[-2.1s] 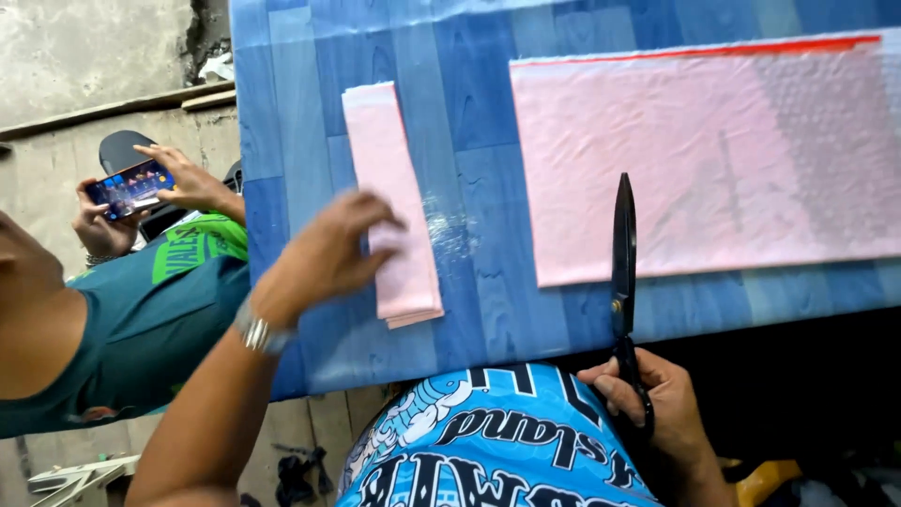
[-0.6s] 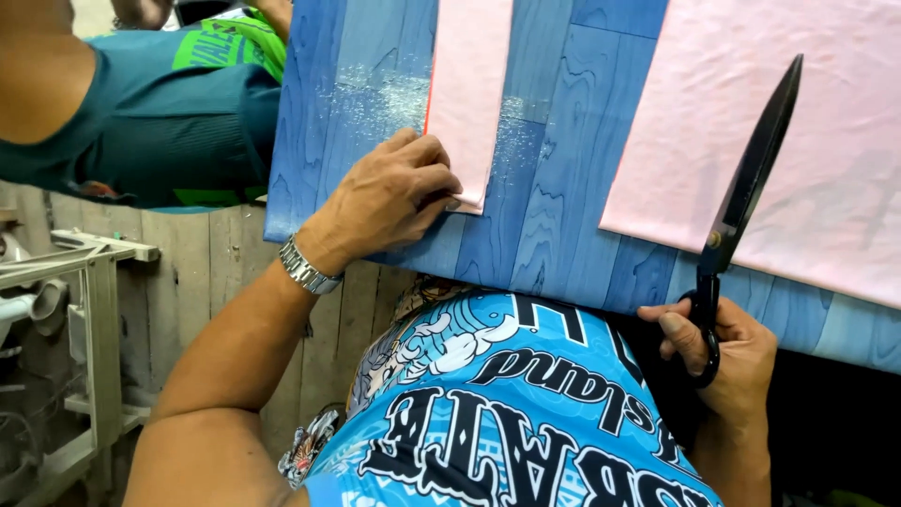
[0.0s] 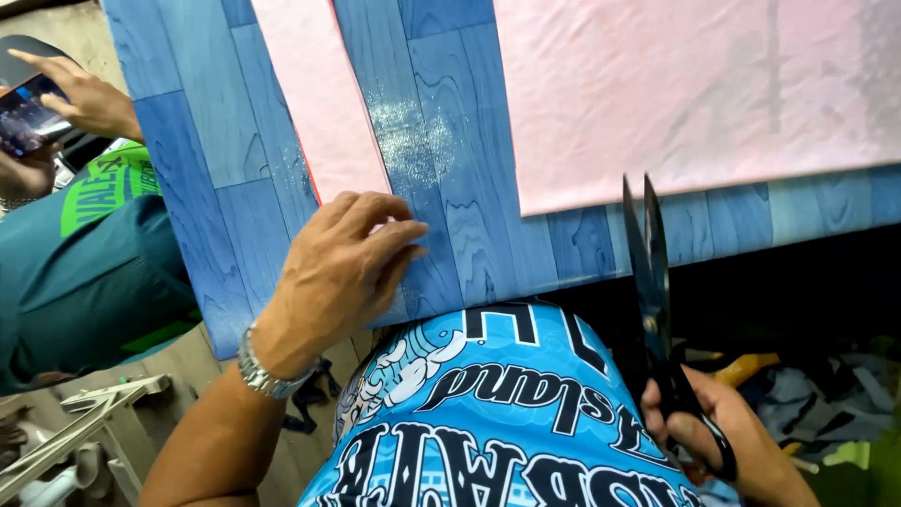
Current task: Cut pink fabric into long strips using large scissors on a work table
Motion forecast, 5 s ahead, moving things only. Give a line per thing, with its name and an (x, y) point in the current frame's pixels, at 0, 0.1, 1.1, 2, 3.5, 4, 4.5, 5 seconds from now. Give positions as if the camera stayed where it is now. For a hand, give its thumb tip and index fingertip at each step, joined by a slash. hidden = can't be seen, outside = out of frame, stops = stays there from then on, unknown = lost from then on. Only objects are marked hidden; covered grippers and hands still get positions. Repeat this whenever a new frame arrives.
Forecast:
large black scissors: (655, 324) (651, 349) (603, 305) (596, 289) (595, 245) (593, 244) (598, 211) (600, 202)
left hand: (425, 247)/(425, 230) (449, 246)/(447, 230) (553, 202)/(535, 112) (555, 202)/(529, 98) (553, 196)/(523, 92) (548, 192)/(519, 91) (540, 202)/(523, 92) (535, 208)/(521, 95)
right hand: (671, 414)/(648, 406) (673, 432)/(648, 427) (599, 383)/(599, 382) (586, 363)/(587, 365) (586, 315)/(585, 328) (577, 315)/(589, 329) (577, 279)/(585, 293) (589, 271)/(595, 291)

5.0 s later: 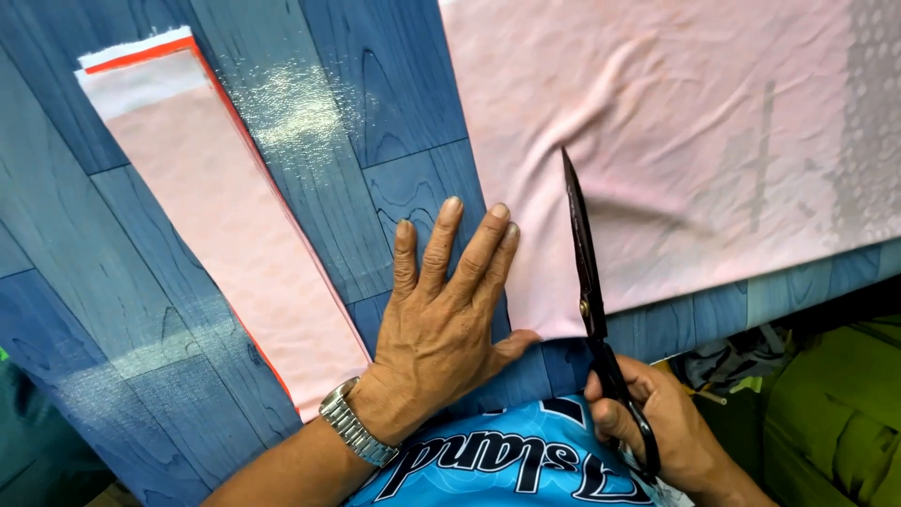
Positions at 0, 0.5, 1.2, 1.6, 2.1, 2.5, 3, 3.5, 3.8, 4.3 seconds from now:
large black scissors: (591, 306) (589, 280) (588, 230) (585, 223) (579, 179) (573, 146) (569, 110) (660, 117) (546, 311) (502, 353)
pink fabric strip: hidden hidden hidden hidden hidden (523, 141) (523, 140) (518, 174) (531, 210) (513, 136)
left hand: (530, 337)/(514, 230) (531, 337)/(518, 229) (531, 336)/(519, 228) (530, 336)/(519, 228) (533, 334)/(521, 227) (530, 335)/(520, 233) (528, 338)/(520, 234) (535, 349)/(521, 247) (455, 262)/(480, 209) (481, 1)/outside
right hand: (590, 403)/(590, 401) (573, 368)/(588, 381) (587, 337)/(582, 334) (587, 328)/(585, 331) (575, 281)/(581, 295) (590, 251)/(565, 264) (565, 212)/(587, 247) (599, 275)/(630, 269) (569, 367)/(593, 351) (582, 357)/(572, 355)

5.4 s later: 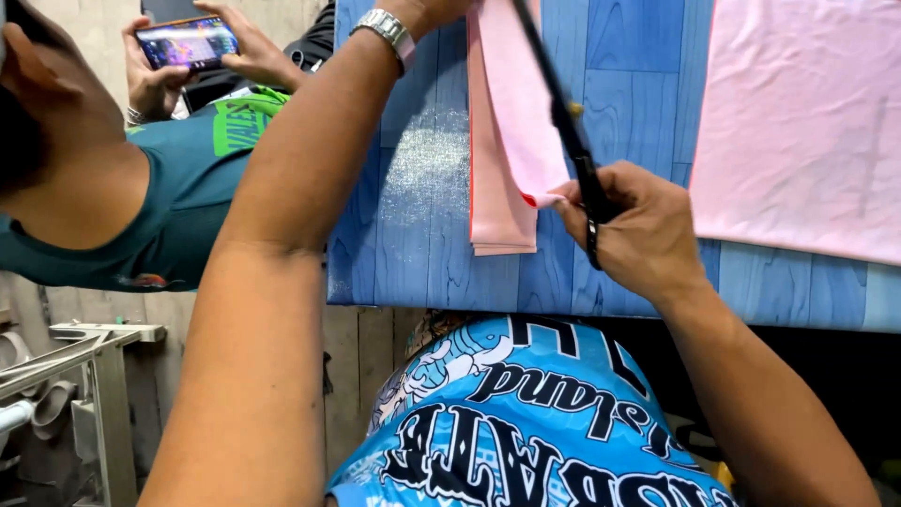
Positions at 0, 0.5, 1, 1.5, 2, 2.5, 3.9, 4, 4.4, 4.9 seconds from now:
large black scissors: (567, 115) (492, 181) (631, 205) (800, 185) (803, 188) (797, 167) (771, 405) (755, 407) (716, 339) (726, 403)
large folded pink fabric: (809, 120) (809, 120) (809, 120) (809, 120) (809, 120) (809, 120) (809, 120) (809, 120) (814, 199) (800, 215)
pink fabric strip: (518, 85) (505, 125) (504, 139) (514, 173) (506, 165) (506, 113) (473, 100) stops
right hand: (553, 198)/(567, 196) (522, 229)/(530, 225) (612, 260)/(625, 260) (720, 254)/(734, 255) (723, 257)/(732, 263) (713, 236)/(724, 243) (834, 494)/(780, 496) (811, 491)/(767, 497) (748, 418)/(713, 417) (733, 478)/(717, 481)

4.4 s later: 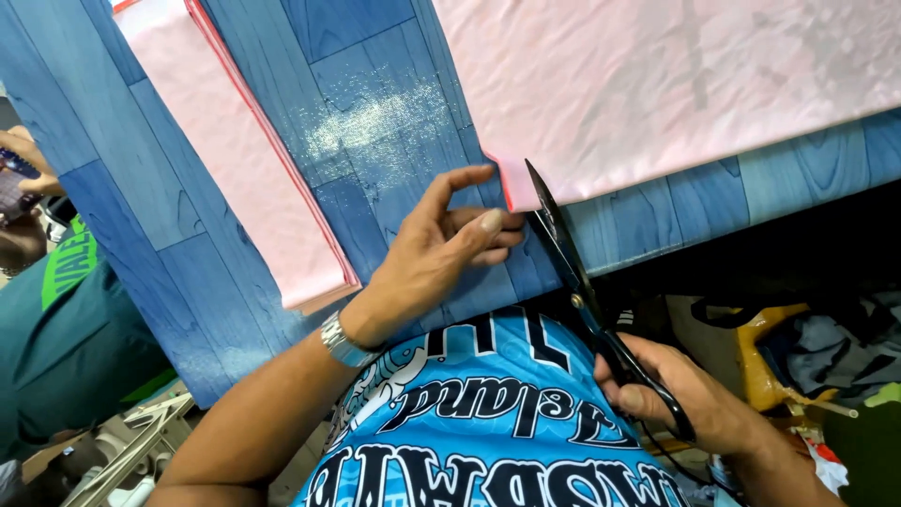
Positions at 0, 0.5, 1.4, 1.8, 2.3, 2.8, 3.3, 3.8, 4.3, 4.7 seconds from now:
large black scissors: (586, 300) (639, 343) (592, 277) (591, 277) (591, 281) (584, 235) (586, 240) (578, 189) (563, 134) (565, 134)
large folded pink fabric: (676, 73) (673, 96) (657, 110) (658, 112) (657, 120) (679, 99) (691, 82) (694, 68) (709, 48) (710, 37)
left hand: (497, 218)/(495, 177) (530, 192)/(540, 189) (513, 207)/(536, 204) (511, 210)/(535, 207) (505, 207)/(530, 205) (504, 207)/(529, 205) (500, 202)/(525, 197) (504, 206)/(524, 198) stops
right hand: (617, 391)/(603, 383) (648, 429)/(641, 430) (596, 364)/(591, 359) (592, 366)/(586, 355) (581, 355)/(603, 371) (578, 320)/(582, 329) (573, 324)/(588, 328) (556, 270)/(577, 279) (559, 217)/(561, 239) (544, 217)/(565, 237)

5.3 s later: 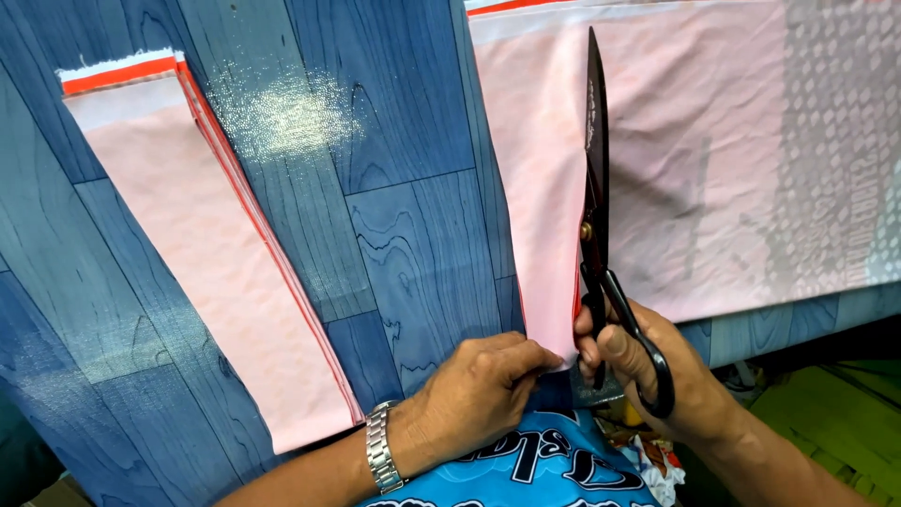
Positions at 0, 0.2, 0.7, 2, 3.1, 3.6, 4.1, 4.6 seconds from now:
large black scissors: (594, 231) (591, 234) (593, 170) (576, 163) (653, 401) (615, 414) (618, 442) (613, 395)
large folded pink fabric: (718, 162) (719, 160) (762, 150) (762, 150) (762, 150) (762, 150) (673, 214) (666, 221)
pink fabric strip: (538, 190) (535, 186) (542, 180) (526, 198) (418, 231) stops
left hand: (534, 367)/(559, 361) (534, 373)/(559, 364) (535, 369)/(559, 364) (527, 373)/(556, 371) (555, 435)/(567, 404) (581, 389)/(569, 353) (593, 331)/(566, 333) (591, 335)/(566, 340)
right hand: (607, 331)/(576, 332) (575, 329)/(587, 340) (628, 266)/(578, 288) (589, 228)/(574, 265) outside/(647, 489) (626, 498)/(612, 495) outside (619, 484)/(604, 472)

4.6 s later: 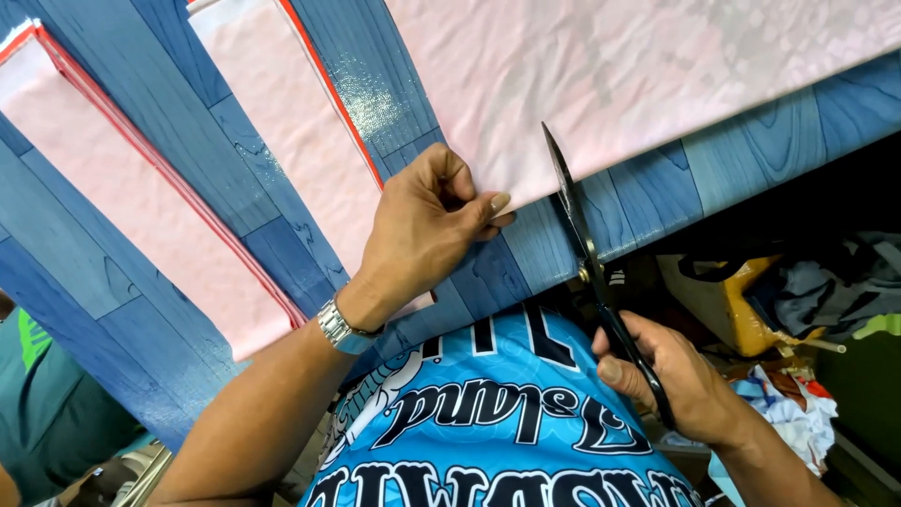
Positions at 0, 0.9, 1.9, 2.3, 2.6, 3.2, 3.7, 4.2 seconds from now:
large black scissors: (591, 273) (582, 262) (576, 226) (562, 180) (565, 186) (550, 114) (529, 66) (520, 46)
large folded pink fabric: (648, 68) (647, 63) (655, 18) outside outside outside outside outside
left hand: (502, 194)/(461, 200) (500, 197)/(457, 207) (495, 205)/(453, 213) (496, 201)/(457, 211) (494, 202)/(455, 210) (493, 201)/(460, 214) stops
right hand: (602, 364)/(600, 361) (589, 350)/(595, 360) (572, 316)/(592, 329) (563, 272)/(565, 283) (549, 267)/(576, 287) (558, 214)/(562, 226) (552, 156)/(552, 195) (518, 147)/(558, 183)

